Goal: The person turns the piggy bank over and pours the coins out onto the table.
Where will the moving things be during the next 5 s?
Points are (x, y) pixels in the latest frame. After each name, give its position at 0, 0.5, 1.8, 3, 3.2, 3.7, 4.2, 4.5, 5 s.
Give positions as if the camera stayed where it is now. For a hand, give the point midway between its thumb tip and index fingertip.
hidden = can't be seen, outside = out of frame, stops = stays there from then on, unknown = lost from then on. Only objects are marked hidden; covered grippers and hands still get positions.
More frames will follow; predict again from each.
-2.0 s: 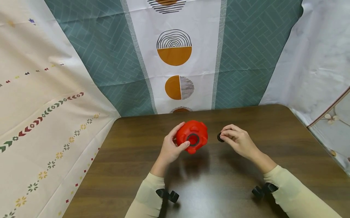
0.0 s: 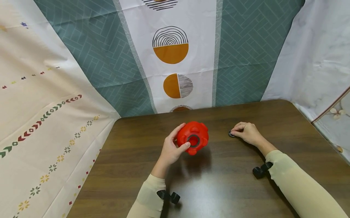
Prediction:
right hand: (230, 133) (230, 133) (198, 133) (199, 133) (198, 134) (194, 139) (197, 133) stops

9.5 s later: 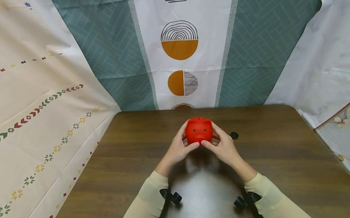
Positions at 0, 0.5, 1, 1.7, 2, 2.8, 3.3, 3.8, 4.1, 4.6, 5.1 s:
left hand: (193, 131) (193, 131) (193, 131) (193, 132) (193, 131) (192, 132) (193, 131) (192, 131) (194, 124) (194, 126) (192, 127)

